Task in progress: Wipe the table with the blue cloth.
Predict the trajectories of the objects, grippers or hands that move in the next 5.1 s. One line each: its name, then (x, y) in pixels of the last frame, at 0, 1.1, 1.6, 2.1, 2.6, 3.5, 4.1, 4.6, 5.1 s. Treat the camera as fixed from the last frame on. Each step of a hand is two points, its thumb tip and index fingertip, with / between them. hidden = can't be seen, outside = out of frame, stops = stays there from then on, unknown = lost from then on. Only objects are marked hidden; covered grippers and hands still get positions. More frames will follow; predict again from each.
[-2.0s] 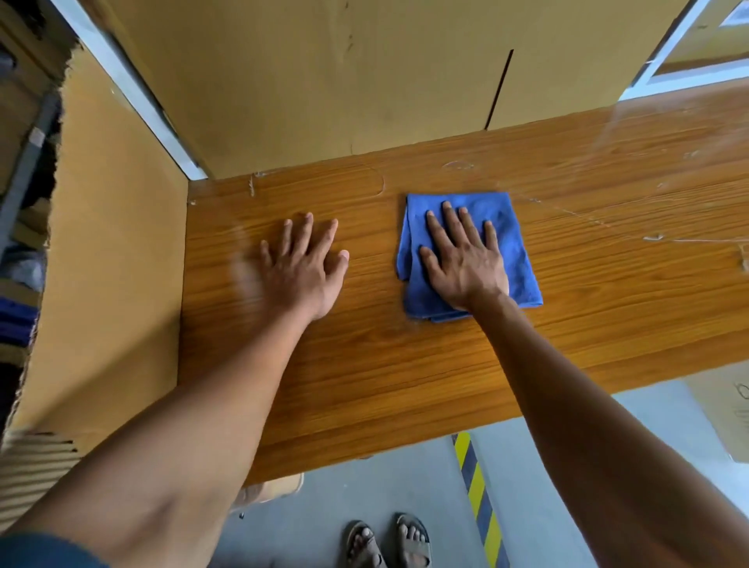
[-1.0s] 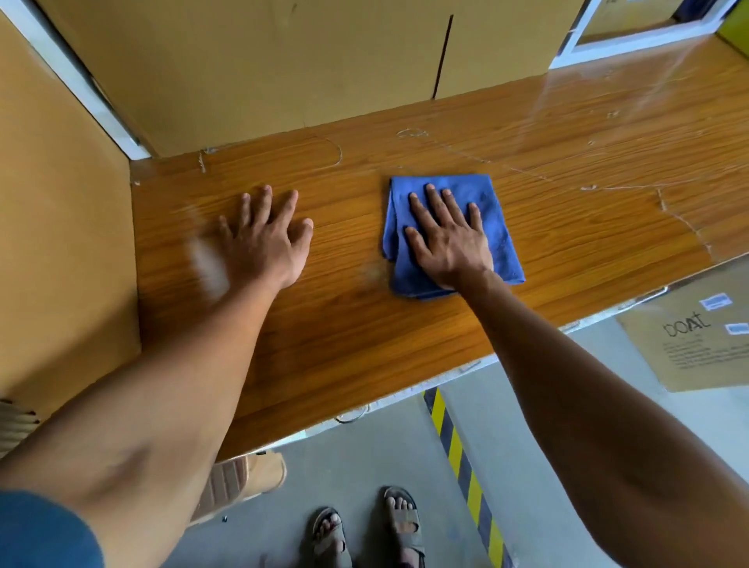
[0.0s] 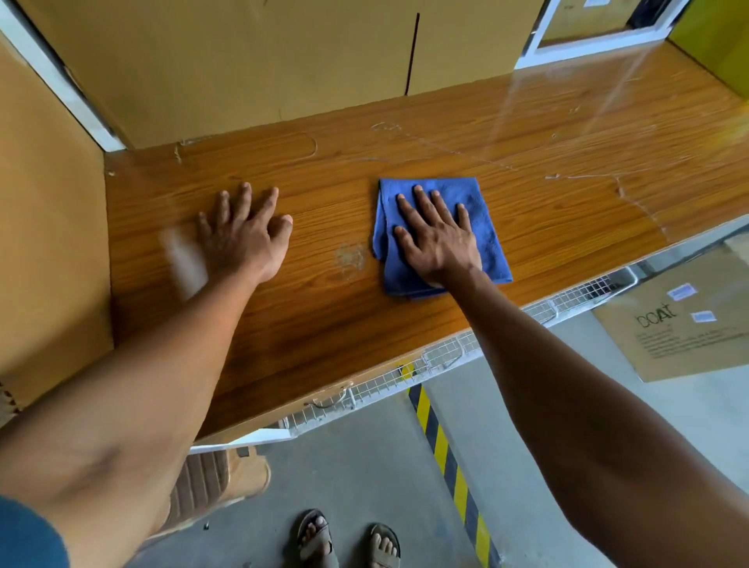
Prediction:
blue cloth: (438, 235) (392, 146) (384, 140) (369, 143) (341, 163) (316, 199) (247, 203) (230, 220) (239, 221)
left hand: (288, 214)/(271, 188) (290, 167)/(272, 144) (289, 166)/(270, 140) (289, 165)/(271, 142) (276, 163)/(266, 140) (353, 177)/(338, 154) (284, 187)/(268, 162) (266, 201)/(260, 179) (289, 207)/(268, 179)
right hand: (400, 225)/(405, 194) (357, 138)/(366, 116) (349, 131)/(357, 109) (330, 136)/(337, 114) (305, 155)/(303, 130) (380, 180)/(378, 155) (355, 182)/(358, 152) stops

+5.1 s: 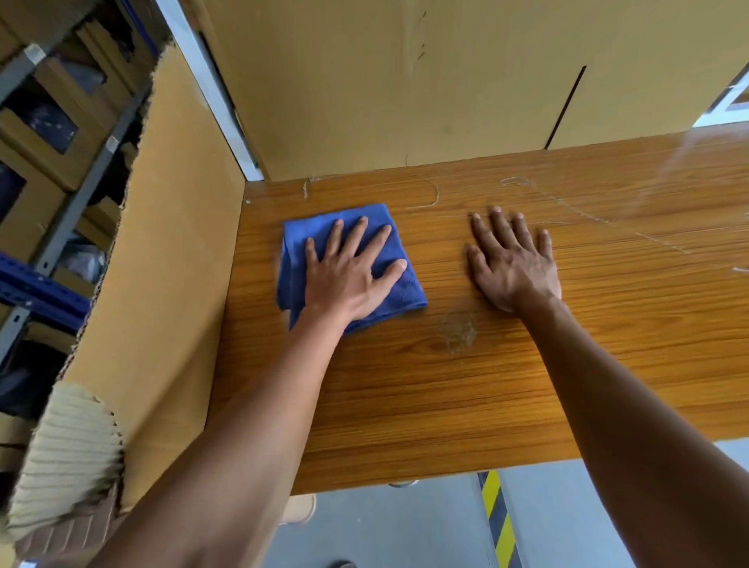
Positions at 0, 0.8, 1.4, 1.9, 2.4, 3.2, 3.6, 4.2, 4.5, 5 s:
blue cloth: (348, 266) (309, 222) (300, 249) (296, 252) (294, 257) (292, 300) (286, 327) (281, 343) (274, 425) (321, 408)
left hand: (400, 261)/(383, 227) (360, 213)/(337, 191) (351, 232)/(327, 207) (344, 236)/(320, 211) (340, 236)/(302, 217) (346, 284)/(316, 252) (343, 314)/(314, 276) (335, 337)/(314, 293) (330, 422)/(308, 361) (388, 418)/(370, 356)
right hand: (474, 245)/(482, 211) (441, 269)/(453, 233) (425, 269)/(447, 231) (417, 266)/(438, 226) (417, 266)/(438, 227) (421, 280)/(437, 240) (431, 327)/(443, 282) stops

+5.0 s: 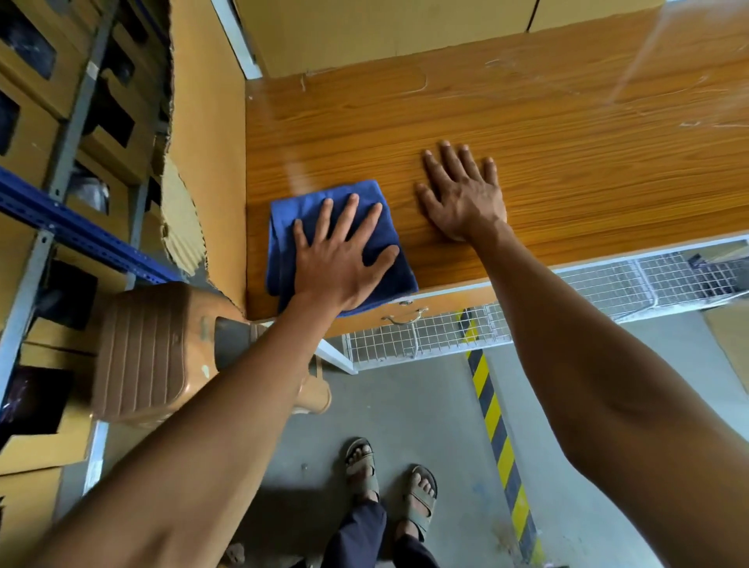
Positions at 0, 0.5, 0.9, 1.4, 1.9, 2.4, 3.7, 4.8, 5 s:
blue cloth: (338, 248) (379, 231) (400, 216) (433, 221) (437, 215) (359, 157) (478, 139) (632, 192) (625, 207)
left hand: (392, 248)/(374, 208) (432, 231)/(416, 191) (452, 220)/(438, 179) (488, 228)/(474, 183) (491, 218)/(473, 176) (410, 140)/(384, 119) (533, 124)/(506, 100) (659, 268)/(616, 190) (586, 272)/(612, 211)
right hand: (421, 183)/(432, 151) (444, 167)/(449, 141) (490, 148)/(494, 121) (491, 147)/(495, 120) (492, 146)/(496, 120) (491, 146)/(497, 117) (590, 126)/(599, 108) (682, 256)/(660, 183) (690, 259)/(664, 201)

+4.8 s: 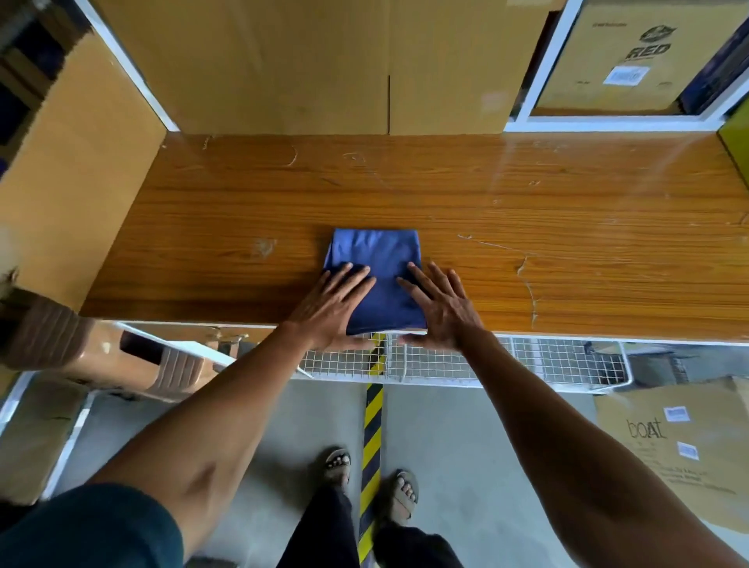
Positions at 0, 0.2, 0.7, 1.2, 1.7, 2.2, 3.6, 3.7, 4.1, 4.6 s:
blue cloth: (374, 281) (374, 291) (376, 335) (383, 291) (388, 269) (397, 270) (673, 274) (719, 276) outside outside
left hand: (374, 343)/(370, 277) (337, 334)/(363, 292) (348, 355)/(343, 339) (344, 269)/(348, 261) (353, 279)/(353, 252) (338, 231)/(364, 246) (622, 245)/(650, 253) (669, 247)/(698, 254) outside outside
right hand: (402, 338)/(403, 278) (419, 342)/(403, 293) (419, 330)/(415, 326) (435, 271)/(413, 272) (433, 278)/(425, 252) (474, 260)/(458, 263) (739, 300)/(733, 275) outside outside outside

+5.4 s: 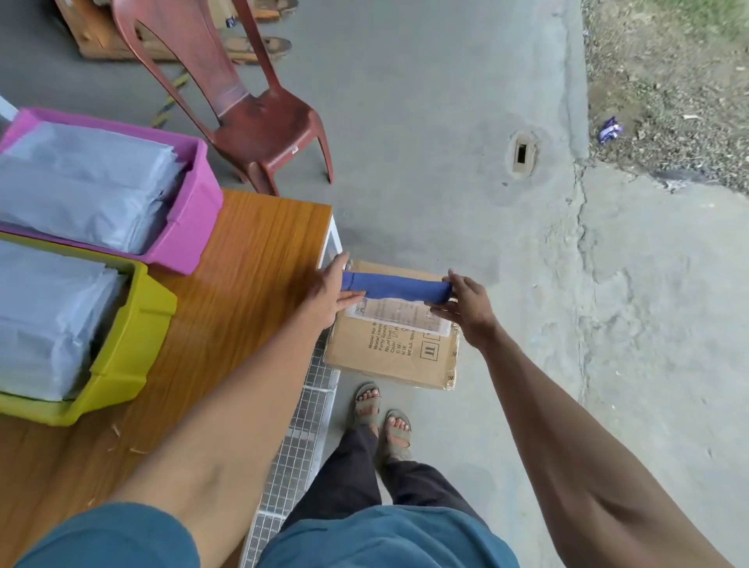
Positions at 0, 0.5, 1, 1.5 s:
blue cloth: (396, 287) (404, 295) (402, 303) (401, 302)
left hand: (353, 258)/(352, 270) (381, 295)/(374, 274) (372, 304)/(369, 292) (391, 304)/(392, 300)
right hand: (445, 277)/(440, 287) (438, 313)/(435, 300) (430, 316)/(428, 317) (423, 312)/(415, 308)

